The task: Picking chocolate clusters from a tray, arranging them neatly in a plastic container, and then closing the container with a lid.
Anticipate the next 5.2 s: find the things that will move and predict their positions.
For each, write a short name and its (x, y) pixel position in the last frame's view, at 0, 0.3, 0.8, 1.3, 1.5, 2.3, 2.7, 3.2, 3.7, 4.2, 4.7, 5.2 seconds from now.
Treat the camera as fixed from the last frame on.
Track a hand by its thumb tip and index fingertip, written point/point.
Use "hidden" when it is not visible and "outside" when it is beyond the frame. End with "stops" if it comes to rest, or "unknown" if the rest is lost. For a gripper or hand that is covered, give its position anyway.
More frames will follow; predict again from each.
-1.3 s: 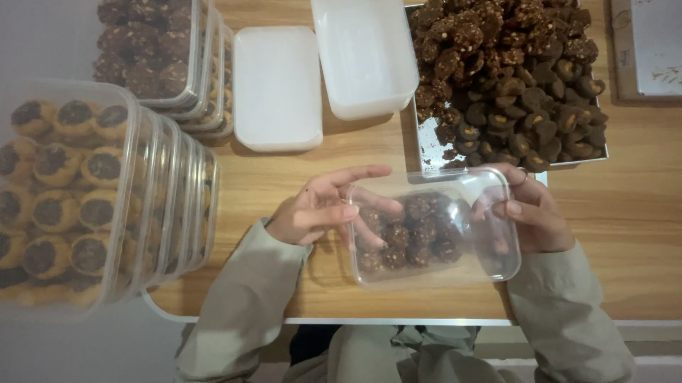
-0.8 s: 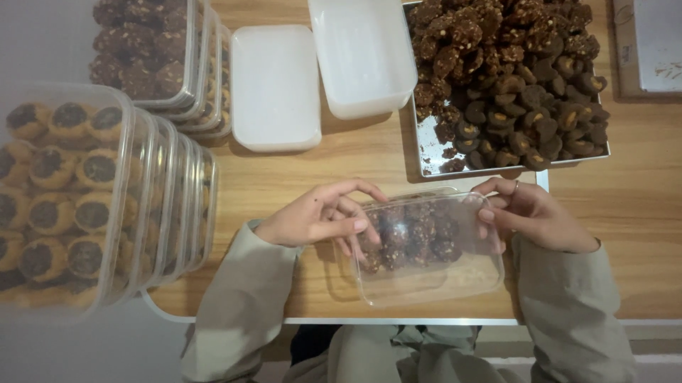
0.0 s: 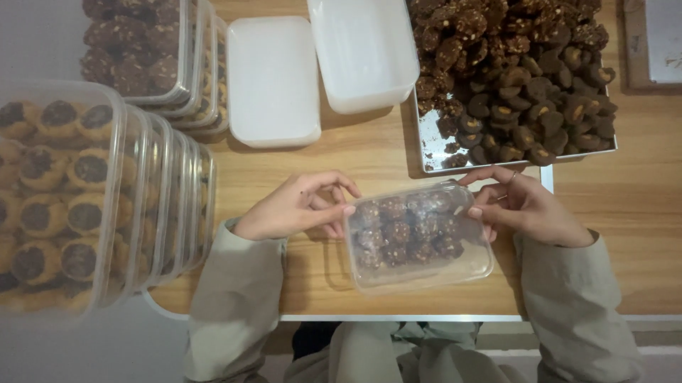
left hand: (353, 213)/(360, 202) (355, 204)/(361, 198) (354, 205)/(364, 198) (354, 204)/(362, 199) (354, 205)/(362, 199) (349, 202)/(379, 191) (354, 201)/(377, 193) (355, 200)/(374, 191) (354, 199)/(373, 195) stops
right hand: (474, 214)/(461, 188) (476, 207)/(458, 180) (474, 210)/(457, 183) (472, 205)/(454, 182) (472, 205)/(454, 182) (473, 205)/(450, 181) (471, 196)/(453, 184) (405, 218)/(398, 191) (390, 218)/(387, 193) (410, 213)/(407, 191) (429, 196)/(431, 192) (455, 195)/(450, 190)

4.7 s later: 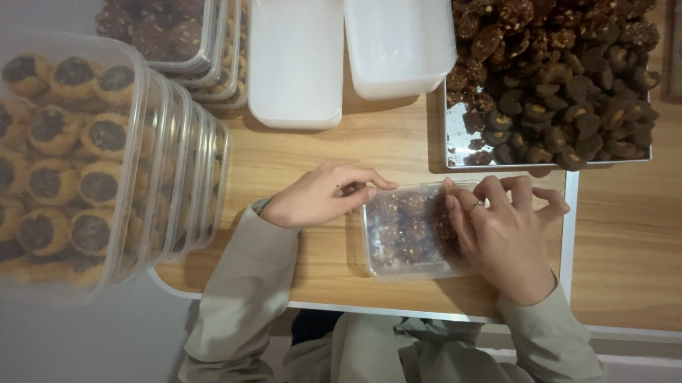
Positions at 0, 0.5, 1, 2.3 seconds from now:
clear plastic lid: (427, 230) (429, 229) (430, 230) (409, 276)
clear plastic container of chocolate clusters: (425, 232) (425, 232) (428, 232) (407, 276)
left hand: (375, 192)/(396, 188) (375, 191)/(397, 189) (374, 195)/(394, 193) (402, 210)/(397, 217)
right hand: (451, 193)/(453, 189) (478, 194)/(473, 189) (484, 204)/(479, 181) (430, 219)/(420, 214)

